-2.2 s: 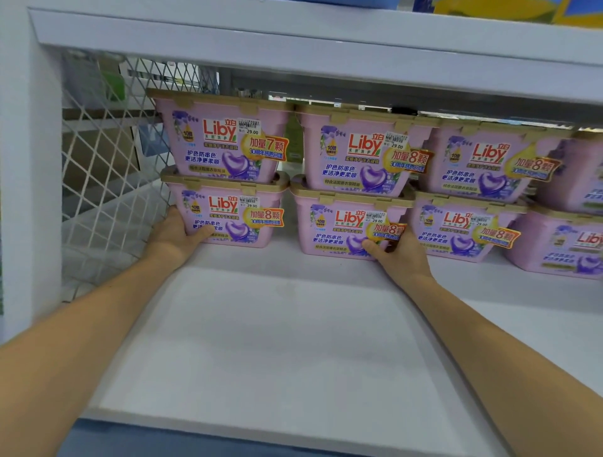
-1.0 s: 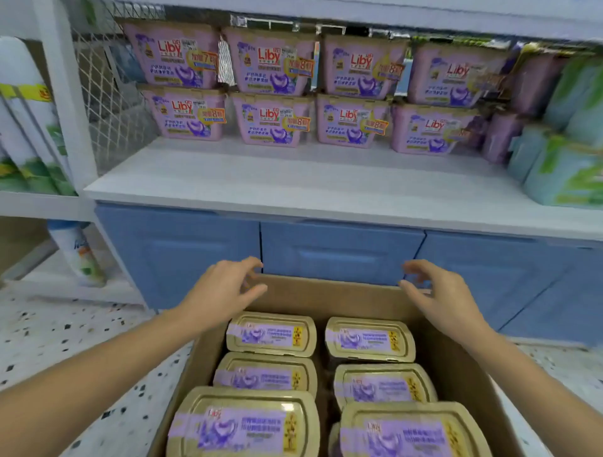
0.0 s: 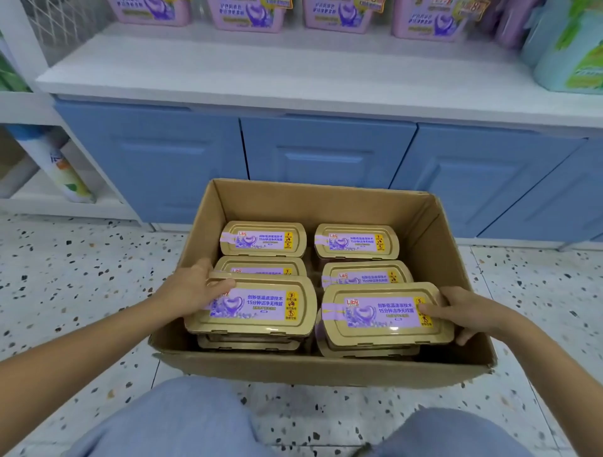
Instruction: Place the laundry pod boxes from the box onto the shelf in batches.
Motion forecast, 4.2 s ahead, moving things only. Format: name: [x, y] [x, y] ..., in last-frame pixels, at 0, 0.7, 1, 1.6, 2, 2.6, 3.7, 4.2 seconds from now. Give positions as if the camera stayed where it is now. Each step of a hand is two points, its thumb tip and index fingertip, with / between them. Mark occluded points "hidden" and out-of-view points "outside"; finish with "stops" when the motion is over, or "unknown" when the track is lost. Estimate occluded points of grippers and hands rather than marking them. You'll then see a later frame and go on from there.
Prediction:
pink laundry pod box: [252, 307] [252, 281] [263, 193] outside [316, 15] [318, 20] [312, 23] [312, 23]
pink laundry pod box: [386, 315] [379, 306] [403, 231] [490, 18] [468, 41] [449, 46] [457, 31] [457, 31]
pink laundry pod box: [261, 269] [261, 269] [261, 269] [261, 269] [261, 269] [261, 269] [261, 269] [272, 281]
left hand: [238, 279]/[216, 278] [207, 258]/[208, 263] [207, 161]/[211, 172] outside outside outside [233, 254]/[227, 270] [234, 276]/[227, 288]
right hand: [415, 306]/[422, 303] [418, 279]/[429, 299] [455, 205]/[475, 234] outside outside/[558, 6] outside/[523, 15] [405, 251]/[413, 246] [397, 276]/[398, 284]

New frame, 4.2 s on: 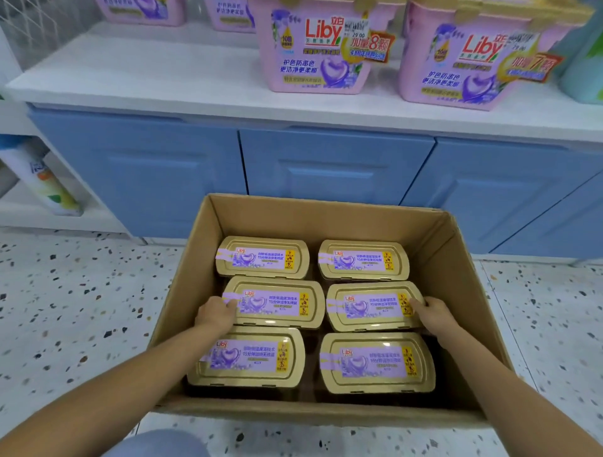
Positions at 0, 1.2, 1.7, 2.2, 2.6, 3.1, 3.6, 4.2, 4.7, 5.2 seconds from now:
pink laundry pod box: [322, 42] [322, 42] [322, 42] [322, 42] [322, 42] [322, 42] [322, 42] [318, 38] [354, 35] [369, 26]
pink laundry pod box: [485, 52] [485, 52] [485, 52] [485, 52] [485, 52] [485, 52] [485, 52] [485, 45] [508, 47] [506, 34]
pink laundry pod box: [273, 302] [272, 269] [271, 89] outside outside outside outside outside outside outside
pink laundry pod box: [374, 305] [393, 272] [532, 86] outside outside outside outside outside outside outside
left hand: [232, 299]/[224, 311] [221, 244]/[210, 269] [166, 12]/[167, 64] outside outside outside outside [304, 67]/[273, 55] [333, 52]/[305, 52] [349, 40]/[319, 41]
right hand: [409, 299]/[409, 307] [440, 254]/[443, 275] outside outside outside outside outside [483, 72]/[505, 59] [511, 69]/[531, 59] [512, 53]/[525, 47]

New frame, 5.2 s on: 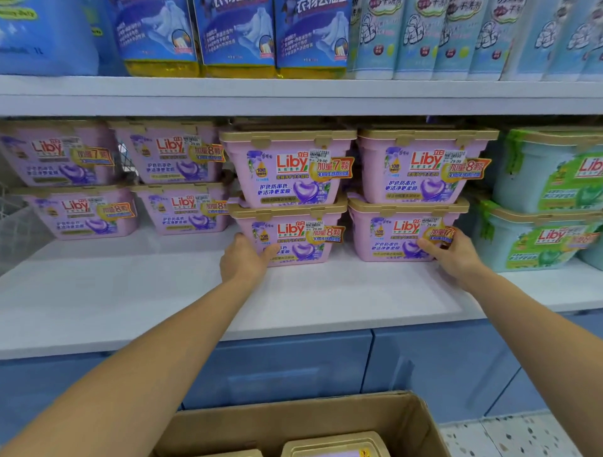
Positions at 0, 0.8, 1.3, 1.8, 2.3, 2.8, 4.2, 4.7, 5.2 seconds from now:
pink laundry pod box: [288, 235] [288, 225] [287, 224] [287, 223] [277, 220] stops
pink laundry pod box: [405, 230] [398, 221] [396, 221] [396, 220] [405, 214] stops
pink laundry pod box: [423, 165] [415, 158] stops
pink laundry pod box: [226, 453] [226, 453] [226, 453] [226, 453] [226, 453] [226, 453] [239, 425] [156, 301] [180, 257]
pink laundry pod box: [334, 447] [334, 447] [334, 447] [334, 447] [334, 447] [334, 447] [364, 442] [387, 304] [348, 243]
left hand: [275, 242]/[251, 241] [276, 232]/[255, 231] [275, 232]/[255, 231] [275, 237]/[256, 232] [218, 297]/[197, 266] outside [158, 447]/outside [6, 319]/[0, 350] [62, 243]/[59, 266]
right hand: [417, 239]/[427, 230] [406, 227]/[416, 219] [406, 228]/[415, 219] [406, 230]/[430, 222] [410, 286]/[414, 265] [377, 452]/[384, 437] [388, 435]/[402, 456] [439, 295]/[458, 325] [391, 213]/[400, 230]

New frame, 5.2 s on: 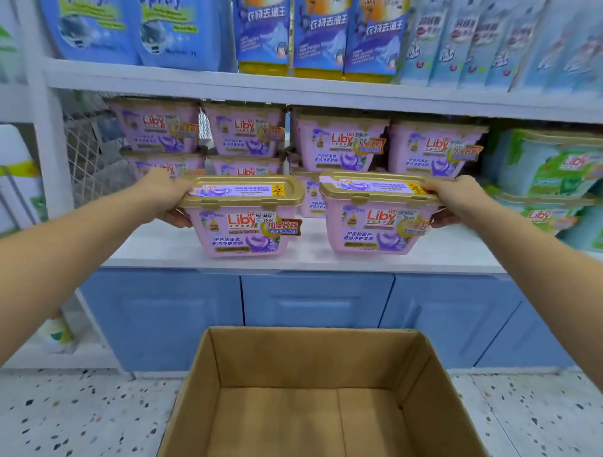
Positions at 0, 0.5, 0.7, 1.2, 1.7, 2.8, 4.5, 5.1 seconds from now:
pink laundry pod box: [377, 213] [363, 219] [363, 219] [362, 227] stops
pink laundry pod box: outside outside outside outside outside outside [257, 140] [253, 155]
pink laundry pod box: outside outside outside outside outside outside [416, 154] [378, 167]
left hand: [194, 185]/[189, 201] [204, 185]/[198, 196] [205, 184]/[201, 196] [197, 299]/[195, 315] outside outside [202, 94]/[184, 108] [210, 114]/[201, 124]
right hand: [419, 182]/[424, 195] [398, 191]/[407, 206] [397, 189]/[403, 208] [423, 297]/[422, 306] outside outside [465, 115]/[477, 134] [417, 132]/[433, 143]

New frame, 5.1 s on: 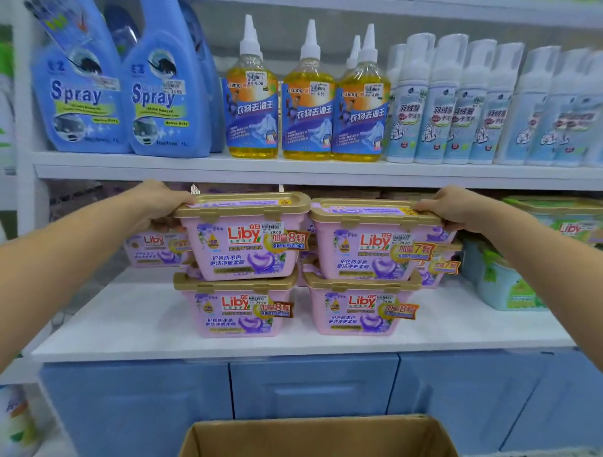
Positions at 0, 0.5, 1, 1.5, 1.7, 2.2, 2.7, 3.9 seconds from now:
pink laundry pod box: [236, 306] [236, 306] [236, 306] [233, 303] [214, 301] [155, 285] [137, 272] [141, 262]
pink laundry pod box: [361, 305] [361, 305] [361, 305] [355, 304] [332, 301] [269, 290] [241, 277] [244, 263]
pink laundry pod box: [243, 236] [236, 238] [235, 236] [232, 235] [212, 233] [151, 221] [129, 214] [136, 207]
pink laundry pod box: [372, 240] [373, 240] [376, 237] [369, 235] [346, 234] [280, 225] [251, 217] [252, 207]
left hand: [198, 200]/[188, 213] [192, 201]/[186, 218] [217, 330]/[201, 309] [225, 319]/[196, 309] [203, 316]/[176, 307] [145, 302]/[121, 290] [129, 286]/[111, 275] [138, 278]/[119, 265]
right hand: [409, 207]/[426, 219] [409, 203]/[415, 217] [401, 326]/[392, 304] [367, 318]/[374, 307] [347, 316]/[354, 308] [280, 305]/[290, 293] [254, 289]/[262, 279] [255, 275]/[264, 270]

